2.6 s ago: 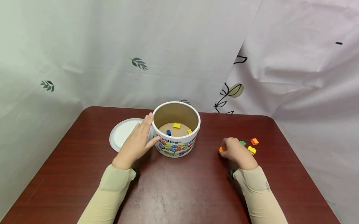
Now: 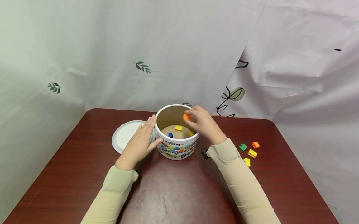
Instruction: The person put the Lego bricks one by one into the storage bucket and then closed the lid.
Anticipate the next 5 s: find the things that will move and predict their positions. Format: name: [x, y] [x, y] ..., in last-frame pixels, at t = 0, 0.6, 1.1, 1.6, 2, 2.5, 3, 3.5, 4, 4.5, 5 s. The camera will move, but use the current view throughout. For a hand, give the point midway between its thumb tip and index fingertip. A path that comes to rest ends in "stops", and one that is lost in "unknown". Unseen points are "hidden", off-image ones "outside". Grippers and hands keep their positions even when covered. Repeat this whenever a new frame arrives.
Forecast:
orange Lego brick: [187, 117] [182, 138] stops
yellow Lego brick: [247, 162] [247, 162] [247, 162] [247, 162] [247, 162] [245, 162] [246, 161] [246, 162] [243, 157] [236, 149] [226, 138]
right hand: [183, 118] [195, 114] [210, 126] [222, 140] [235, 152] [244, 165] [244, 166] [245, 166] [242, 160] [235, 152] [225, 139]

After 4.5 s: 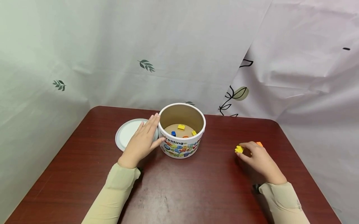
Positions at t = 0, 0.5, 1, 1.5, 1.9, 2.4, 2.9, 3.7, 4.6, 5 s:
yellow Lego brick: [239, 149] [230, 138] [215, 130] [206, 125] [197, 118] [184, 116] [173, 118] [185, 129] stops
right hand: [238, 152] [229, 139] [213, 131] [203, 125] [194, 120] [181, 118] [174, 115] [196, 118] [225, 140] [230, 148]

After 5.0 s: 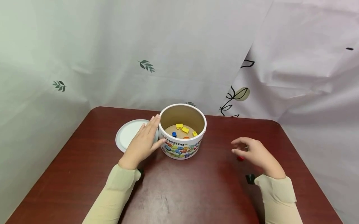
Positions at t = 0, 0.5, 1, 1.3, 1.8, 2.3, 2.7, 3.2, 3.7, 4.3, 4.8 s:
red Lego brick: [241, 158] [240, 157] [241, 156] [240, 156] [237, 152] [227, 145] [222, 139] [215, 132] [206, 124] [188, 117] [177, 119]
right hand: [231, 149] [240, 157] [241, 160] [240, 159] [237, 156] [225, 147] [220, 142] [213, 134] [205, 125] [185, 118] [174, 121]

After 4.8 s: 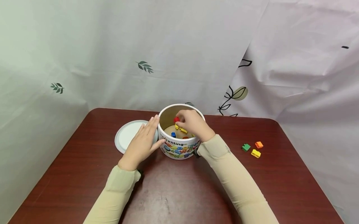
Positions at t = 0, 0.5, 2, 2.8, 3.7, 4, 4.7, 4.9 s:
red Lego brick: [176, 119] [174, 134] stops
yellow Lego brick: [256, 154] [256, 154] [256, 154] [256, 153] [256, 153] [256, 152] [255, 145] [251, 142]
right hand: [174, 121] [178, 115] [244, 138] [260, 156] [260, 157] [260, 158] [258, 150] [254, 147]

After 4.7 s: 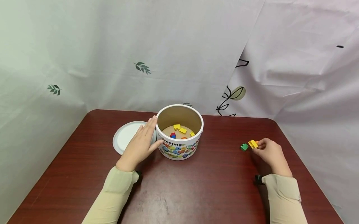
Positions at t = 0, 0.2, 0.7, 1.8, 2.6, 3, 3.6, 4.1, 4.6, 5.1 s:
yellow Lego brick: [253, 144] [249, 142] [237, 138] [213, 132] [190, 120] [179, 118] [179, 135] stops
right hand: [256, 150] [252, 147] [239, 143] [214, 137] [191, 124] [180, 122] [182, 119] [200, 118] [220, 127] [235, 135]

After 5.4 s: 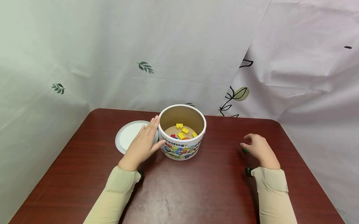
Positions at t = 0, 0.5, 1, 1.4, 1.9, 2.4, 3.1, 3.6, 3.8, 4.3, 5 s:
green Lego brick: [246, 150] [247, 148] [246, 148] [246, 148] [244, 144] [239, 137] [229, 131] [224, 128] [221, 127] [210, 128] [190, 118]
right hand: [243, 143] [246, 151] [246, 152] [246, 150] [245, 145] [239, 138] [229, 133] [223, 130] [221, 129] [209, 130] [188, 121]

